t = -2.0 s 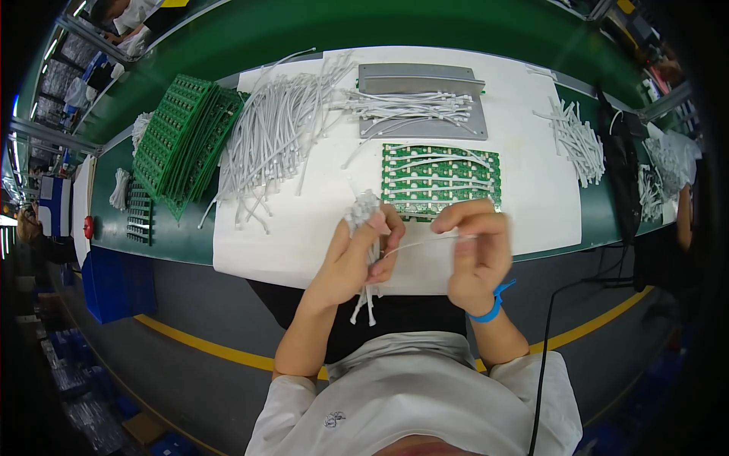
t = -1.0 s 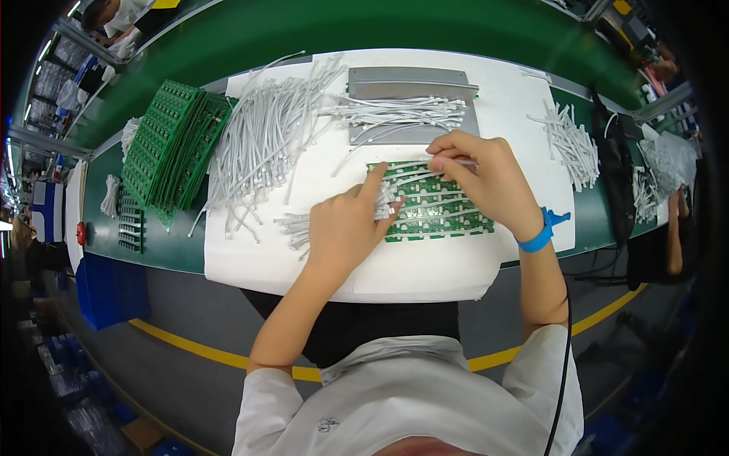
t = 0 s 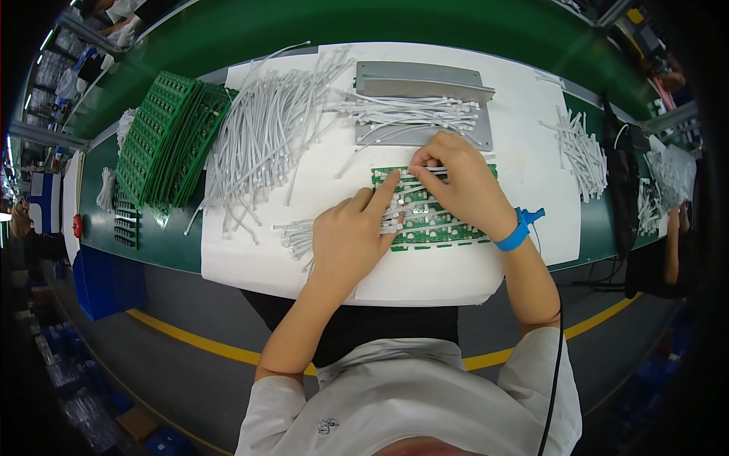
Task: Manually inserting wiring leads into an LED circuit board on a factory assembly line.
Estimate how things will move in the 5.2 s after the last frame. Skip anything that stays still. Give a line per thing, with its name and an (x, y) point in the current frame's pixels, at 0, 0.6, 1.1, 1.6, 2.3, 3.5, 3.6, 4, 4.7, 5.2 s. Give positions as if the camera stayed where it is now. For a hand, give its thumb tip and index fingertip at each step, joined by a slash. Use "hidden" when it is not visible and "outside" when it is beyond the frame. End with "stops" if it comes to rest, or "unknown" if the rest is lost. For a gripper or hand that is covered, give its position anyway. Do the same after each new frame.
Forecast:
bundle of white wire leads: (343, 227) (343, 227) (343, 226) (334, 219) (360, 230) (334, 232) (332, 217) (334, 198) stops
white wire lead: hidden hidden hidden hidden (411, 219) (458, 182) (457, 181) (446, 175) (430, 177) (431, 179)
left hand: (395, 214)/(396, 174) (394, 217)/(396, 174) (393, 218)/(397, 174) (373, 214)/(374, 174) (389, 234)/(377, 212) (386, 225)/(381, 207) (383, 209)/(379, 190) (385, 189)/(369, 182) (385, 183)/(369, 171) (381, 189)/(367, 176)
right hand: (418, 171)/(421, 168) (414, 172)/(419, 172) (412, 170)/(415, 172) (407, 192)/(408, 184) (437, 205)/(429, 199) (420, 182)/(423, 176) (420, 183)/(423, 177) (419, 183)/(422, 179) (415, 178)/(416, 175) (414, 185)/(411, 177)

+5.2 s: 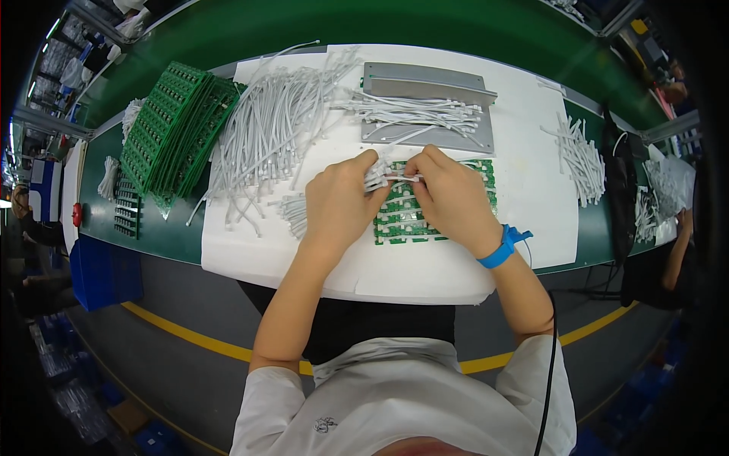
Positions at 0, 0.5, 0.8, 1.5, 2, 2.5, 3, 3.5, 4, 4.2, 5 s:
bundle of white wire leads: (337, 194) (335, 201) (345, 234) (335, 237) (332, 228) stops
white wire lead: hidden hidden (389, 227) (469, 209) (461, 203) (451, 194) (452, 194) (449, 197) hidden hidden hidden
white wire lead: hidden hidden hidden hidden hidden hidden hidden hidden hidden (372, 223) (428, 215)
left hand: (384, 187)/(371, 174) (379, 194)/(370, 166) (386, 232)/(379, 198) (395, 226)/(368, 215) (378, 215)/(375, 195) (381, 226)/(396, 187) (374, 232)/(395, 186) (372, 233)/(396, 188) (380, 226)/(390, 174) (374, 228)/(380, 167) (377, 227)/(387, 195)
right hand: (416, 184)/(414, 176) (415, 191)/(414, 166) (401, 239)/(407, 217) (551, 199)/(525, 196) (433, 195)/(422, 187) (418, 192)/(422, 186) (415, 191)/(420, 187) (410, 192)/(416, 192) (410, 207)/(414, 197) (394, 223)/(400, 214) (484, 170)/(473, 177)

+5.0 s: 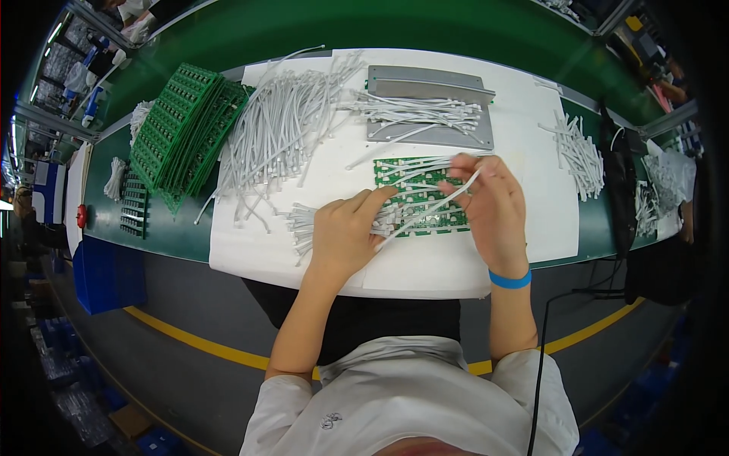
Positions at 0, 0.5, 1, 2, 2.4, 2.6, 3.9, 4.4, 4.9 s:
white wire lead: (433, 209) (456, 206) (454, 203) (453, 197) (450, 192) (451, 193) (455, 188) hidden hidden
white wire lead: hidden hidden hidden hidden hidden hidden (386, 215) (450, 187) (465, 201)
right hand: (485, 163)/(475, 171) (428, 194)/(423, 191) (420, 202)/(427, 203) (419, 197)/(425, 197) (417, 197)/(425, 197) (417, 197)/(424, 198) (413, 223)/(410, 208) (517, 154)/(497, 151) (447, 195)/(435, 164)

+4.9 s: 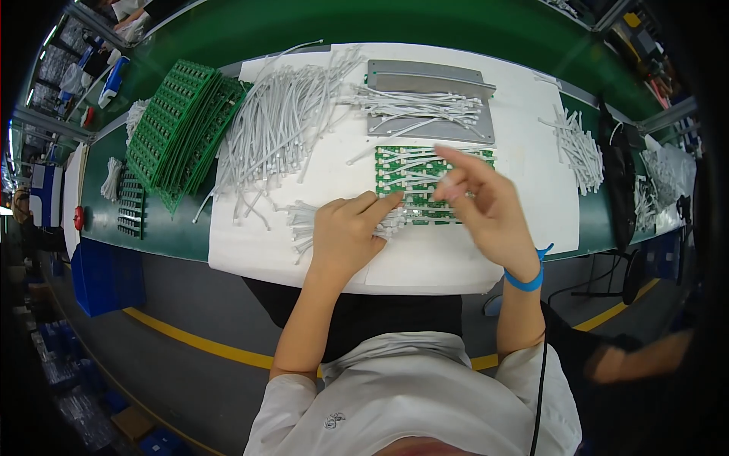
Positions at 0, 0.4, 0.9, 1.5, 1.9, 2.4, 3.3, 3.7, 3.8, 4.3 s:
white wire lead: hidden hidden hidden hidden hidden hidden hidden (422, 207) (461, 187) (472, 199)
left hand: (388, 220)/(401, 195) (387, 221)/(400, 193) (387, 221)/(401, 194) (386, 222)/(400, 194) (383, 223)/(397, 196) (382, 221)/(393, 194) (382, 223)/(392, 193) (376, 221)/(388, 193) (370, 221)/(385, 189) (378, 222)/(390, 197)
right hand: (449, 190)/(437, 159) (422, 197)/(431, 198) (421, 195)/(426, 196) (419, 197)/(425, 197) (412, 202)/(417, 203) (420, 193)/(418, 189) (459, 193)/(461, 175) (441, 203)/(433, 189) (494, 189)/(478, 183) (476, 172)/(453, 176)

